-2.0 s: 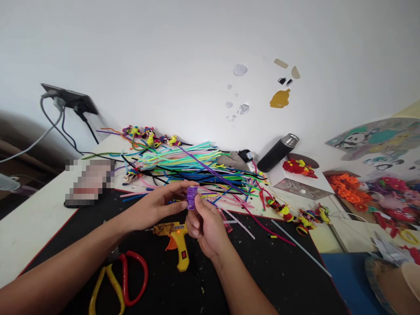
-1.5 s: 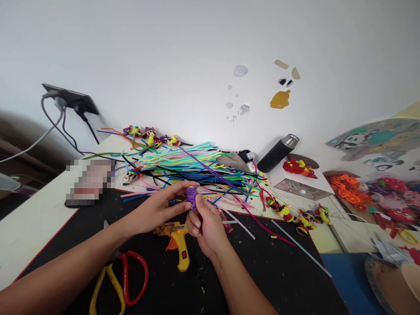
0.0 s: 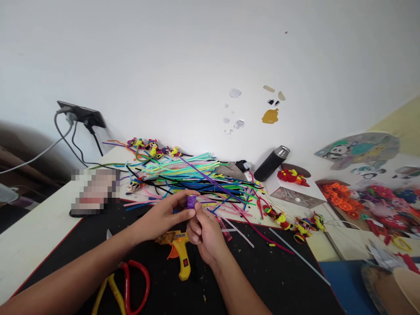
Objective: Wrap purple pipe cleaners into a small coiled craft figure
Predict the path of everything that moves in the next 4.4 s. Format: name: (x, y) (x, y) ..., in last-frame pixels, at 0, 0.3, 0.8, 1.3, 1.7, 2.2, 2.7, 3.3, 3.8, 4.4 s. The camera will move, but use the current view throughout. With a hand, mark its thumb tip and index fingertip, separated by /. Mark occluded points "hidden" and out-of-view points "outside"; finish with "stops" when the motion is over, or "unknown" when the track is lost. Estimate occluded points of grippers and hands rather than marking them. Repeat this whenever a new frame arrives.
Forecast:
purple pipe cleaner coil: (191, 202) (194, 206) (190, 206) (187, 209) (184, 215) (182, 215) (183, 215) (185, 209) (183, 208) (182, 214)
left hand: (195, 211)/(201, 195) (194, 221)/(200, 193) (188, 216)/(198, 195) (186, 203)/(192, 197) (189, 205)/(190, 207) (190, 206)/(183, 209) (188, 205)/(183, 211) (187, 201)/(191, 203) (186, 196)/(183, 206) (188, 200)/(184, 208)
right hand: (197, 202)/(195, 219) (202, 200)/(187, 214) (198, 203)/(195, 221) (191, 207)/(187, 221) (190, 209)/(180, 223) (184, 213)/(182, 222) (185, 213)/(183, 225) (189, 209)/(188, 226) (186, 211)/(183, 222) (188, 210)/(183, 225)

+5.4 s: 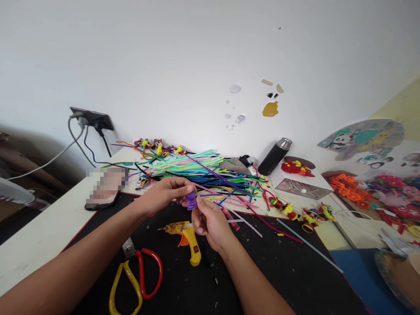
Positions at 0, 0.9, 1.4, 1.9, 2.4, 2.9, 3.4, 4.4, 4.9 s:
purple pipe cleaner coil: (192, 200) (195, 195) (195, 194) (195, 193) (198, 197) (196, 197) (195, 194) (199, 197) (197, 193)
left hand: (196, 187)/(193, 195) (197, 203)/(202, 190) (199, 206)/(205, 185) (198, 204)/(206, 187) (199, 204)/(207, 187) (197, 205)/(205, 188) (201, 207)/(202, 188) (200, 195)/(197, 193) (198, 195)/(198, 192)
right hand: (198, 194)/(195, 213) (201, 193)/(201, 215) (202, 193)/(201, 212) (201, 193)/(201, 212) (204, 189)/(206, 211) (202, 192)/(205, 210) (202, 192)/(202, 211) (205, 191)/(202, 194) (200, 193)/(196, 194)

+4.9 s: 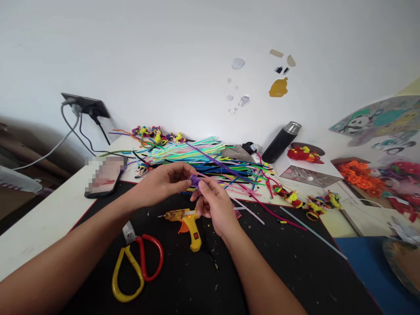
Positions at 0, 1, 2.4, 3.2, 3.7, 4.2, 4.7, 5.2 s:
left hand: (196, 183)/(196, 179) (198, 179)/(195, 179) (193, 181)/(193, 185) (197, 181)/(194, 184) (194, 182)/(192, 186) (193, 183)/(191, 187) stops

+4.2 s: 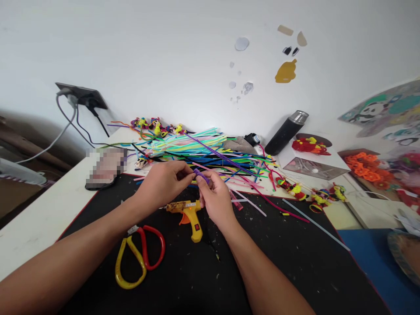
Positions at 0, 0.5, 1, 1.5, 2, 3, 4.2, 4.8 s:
purple pipe cleaner coil: (200, 175) (200, 176) (199, 177) (201, 172) (201, 172) (200, 176) (200, 179) (197, 183)
left hand: (193, 175)/(191, 179) (194, 174)/(193, 179) (195, 176)/(190, 180) (198, 174)/(196, 176) (198, 173)/(195, 176) (198, 172)/(190, 178) (193, 175)/(187, 180) (191, 177)/(183, 182)
right hand: (197, 175)/(197, 179) (197, 175)/(197, 179) (195, 177)/(196, 180) (202, 171)/(201, 176) (200, 172)/(200, 177) (196, 175)/(196, 180) (194, 179)/(193, 182) (190, 183)/(190, 184)

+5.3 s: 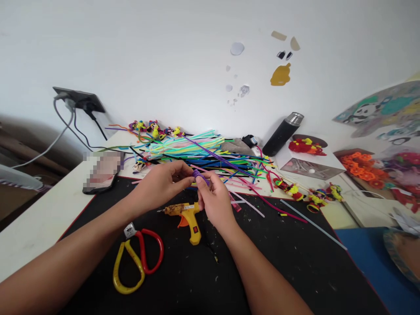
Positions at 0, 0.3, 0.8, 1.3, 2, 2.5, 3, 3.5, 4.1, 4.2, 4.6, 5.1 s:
purple pipe cleaner coil: (200, 177) (200, 176) (197, 176) (196, 179) (195, 177) (195, 176) (202, 189) (203, 186) (200, 182) (200, 182) (202, 184) (203, 184)
left hand: (195, 178)/(193, 179) (193, 177)/(193, 178) (195, 172)/(190, 178) (196, 177)/(188, 179) (194, 175)/(194, 176) (193, 173)/(194, 174) (203, 192)/(198, 190) (205, 188)/(198, 184) (207, 190)/(195, 184) (207, 190)/(196, 183) (208, 198)/(200, 185) (208, 188)/(200, 186)
right hand: (196, 177)/(196, 181) (196, 175)/(196, 180) (195, 175)/(195, 181) (193, 178)/(193, 182) (193, 177)/(193, 181) (196, 175)/(194, 180) (204, 170)/(200, 179) (205, 170)/(200, 178) (202, 172)/(200, 178) (203, 171)/(201, 178) (206, 169)/(205, 181) (207, 169)/(205, 185)

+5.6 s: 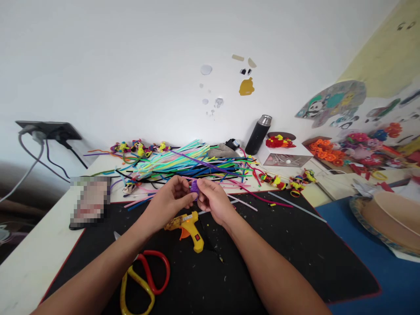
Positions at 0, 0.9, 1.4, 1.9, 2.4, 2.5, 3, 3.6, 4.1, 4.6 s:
purple pipe cleaner coil: (194, 188) (195, 189) (196, 189) (195, 189) (195, 189) (195, 189) (191, 194) (185, 185) stops
left hand: (201, 195)/(189, 190) (199, 196)/(191, 188) (199, 195)/(192, 189) (196, 188)/(190, 189) (195, 187)/(192, 186) (193, 184)/(192, 180) (193, 184)/(197, 186) (184, 177)/(187, 176) stops
right hand: (197, 179)/(200, 193) (199, 178)/(192, 185) (200, 178)/(191, 185) (199, 179)/(199, 190) (199, 179)/(199, 189) (199, 178)/(200, 190) (194, 183)/(197, 197) (196, 181)/(195, 199) (188, 189)/(188, 202) (189, 187)/(186, 202)

